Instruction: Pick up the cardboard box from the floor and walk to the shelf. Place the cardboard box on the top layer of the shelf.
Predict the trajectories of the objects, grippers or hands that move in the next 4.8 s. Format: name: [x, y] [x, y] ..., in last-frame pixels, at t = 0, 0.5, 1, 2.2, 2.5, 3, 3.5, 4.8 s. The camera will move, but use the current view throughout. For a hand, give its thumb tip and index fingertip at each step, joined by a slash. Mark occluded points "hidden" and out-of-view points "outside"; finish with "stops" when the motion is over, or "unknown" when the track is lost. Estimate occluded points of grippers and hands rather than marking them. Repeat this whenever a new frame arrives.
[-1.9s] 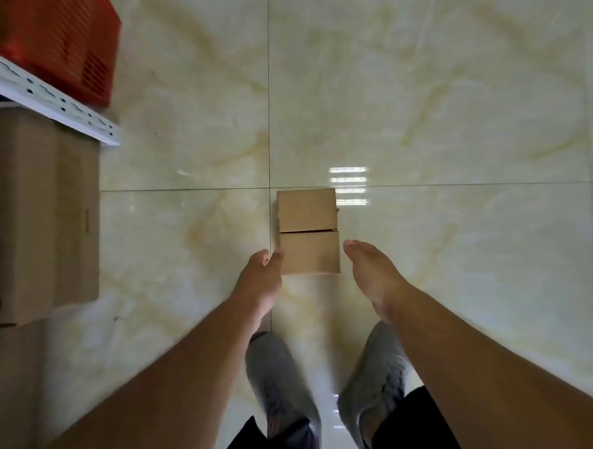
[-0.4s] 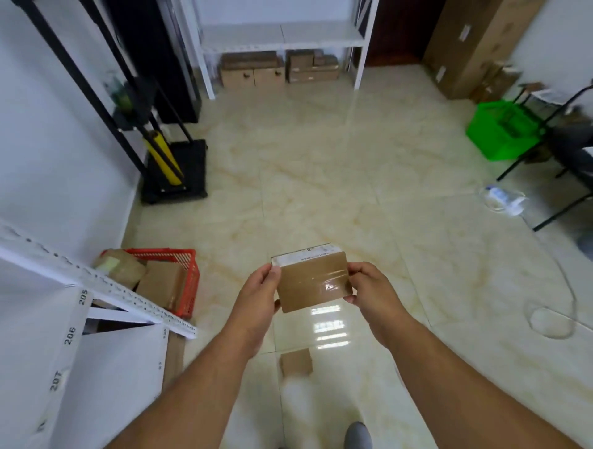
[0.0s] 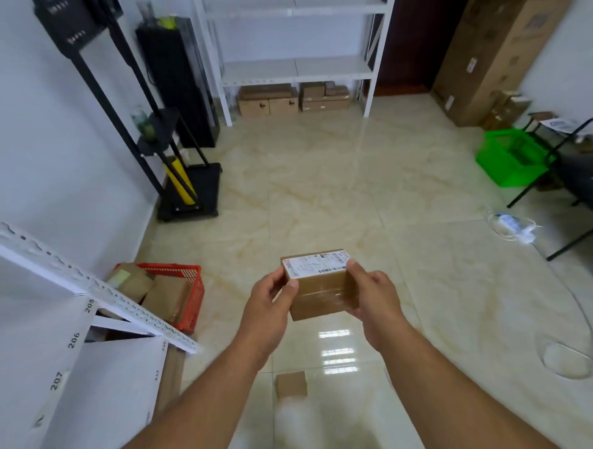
small cardboard box with white shipping label: [320, 284] [403, 244] [381, 142] [324, 24] [299, 2] outside outside outside
left hand: [296, 275]/[297, 265] [375, 227]/[388, 231] [366, 139]/[371, 134] [310, 22]/[304, 21] outside/[284, 1] outside outside outside
right hand: [348, 261]/[351, 279] [428, 204]/[420, 220] [400, 136]/[382, 134] [337, 22]/[328, 24] [313, 0]/[303, 1] outside outside outside

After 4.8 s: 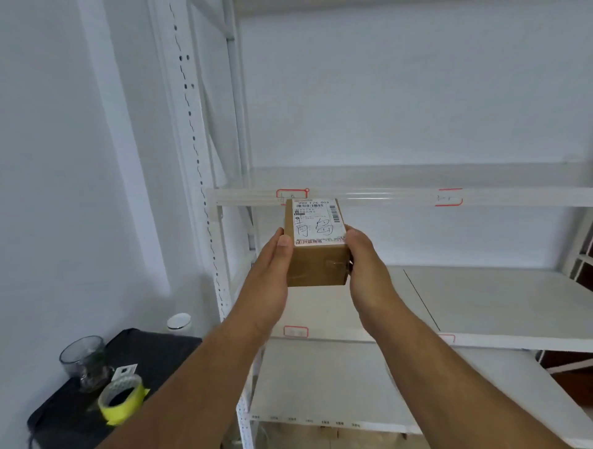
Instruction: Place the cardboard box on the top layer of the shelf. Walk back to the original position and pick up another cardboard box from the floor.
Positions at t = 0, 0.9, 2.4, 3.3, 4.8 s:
small cardboard box with white shipping label: [316, 242] [305, 154] [294, 162] [291, 156] hidden
left hand: [283, 229]/[292, 219] [285, 142]/[300, 148] [282, 173]/[294, 161] [306, 164]/[308, 168] unknown
right hand: [350, 234]/[330, 226] [326, 145]/[311, 152] [311, 169]/[298, 164] [315, 161]/[322, 169] unknown

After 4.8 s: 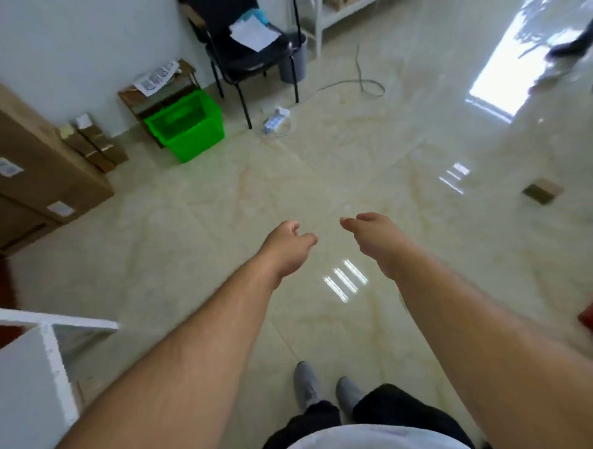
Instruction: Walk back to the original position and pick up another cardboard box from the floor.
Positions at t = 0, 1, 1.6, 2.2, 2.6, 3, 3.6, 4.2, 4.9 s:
left hand: [317, 231]/[295, 219] [532, 138]/[504, 134] [577, 71]/[553, 75] outside outside outside outside outside outside
right hand: [338, 215]/[346, 220] [556, 132]/[544, 156] outside/[583, 114] outside outside outside outside outside outside

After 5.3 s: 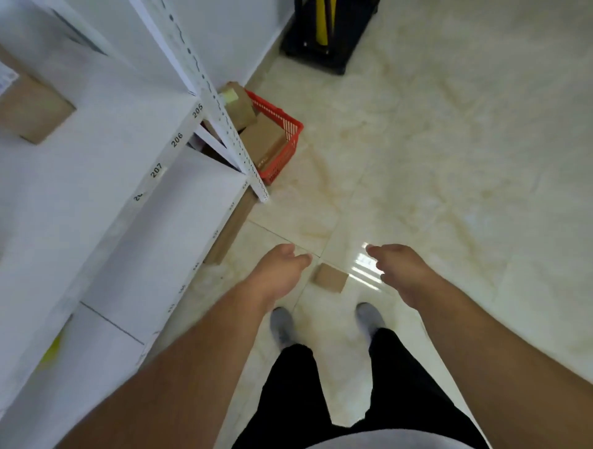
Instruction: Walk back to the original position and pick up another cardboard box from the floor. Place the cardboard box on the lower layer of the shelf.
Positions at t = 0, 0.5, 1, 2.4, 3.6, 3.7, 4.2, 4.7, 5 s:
small cardboard box with white shipping label: [330, 278] [330, 278] [330, 278] [416, 194] [531, 115] [572, 93] outside outside outside
left hand: [308, 251]/[291, 242] [321, 259]/[310, 252] [325, 271]/[317, 263] [374, 182]/[380, 174] [521, 39]/[500, 46] [577, 21]/[578, 45] outside outside outside
right hand: [362, 243]/[371, 256] [359, 265]/[361, 275] [347, 281]/[354, 282] [475, 224]/[468, 209] outside outside outside outside outside

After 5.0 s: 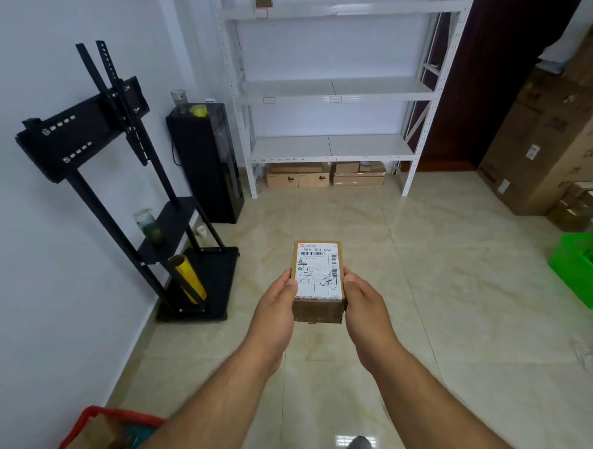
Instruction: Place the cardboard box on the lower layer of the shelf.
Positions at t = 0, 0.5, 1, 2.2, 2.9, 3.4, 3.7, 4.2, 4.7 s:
small cardboard box with white shipping label: [318, 281] [333, 205] [295, 166] [287, 100] [282, 82] [276, 77] [269, 77] [269, 81] [270, 82]
left hand: [292, 282]/[301, 266] [314, 207]/[317, 200] [281, 167]/[284, 166] [279, 101]/[282, 100] [275, 83]/[276, 83] [269, 78]/[271, 78] [263, 78]/[267, 78] [264, 82]/[267, 83] [264, 81]/[261, 83]
right hand: [349, 282]/[325, 266] [354, 202]/[335, 193] [311, 162]/[297, 158] [298, 97]/[289, 95] [291, 80]/[284, 77] [284, 74]/[278, 74] [277, 74]/[272, 75] [277, 79]/[271, 78] [278, 81]/[278, 85]

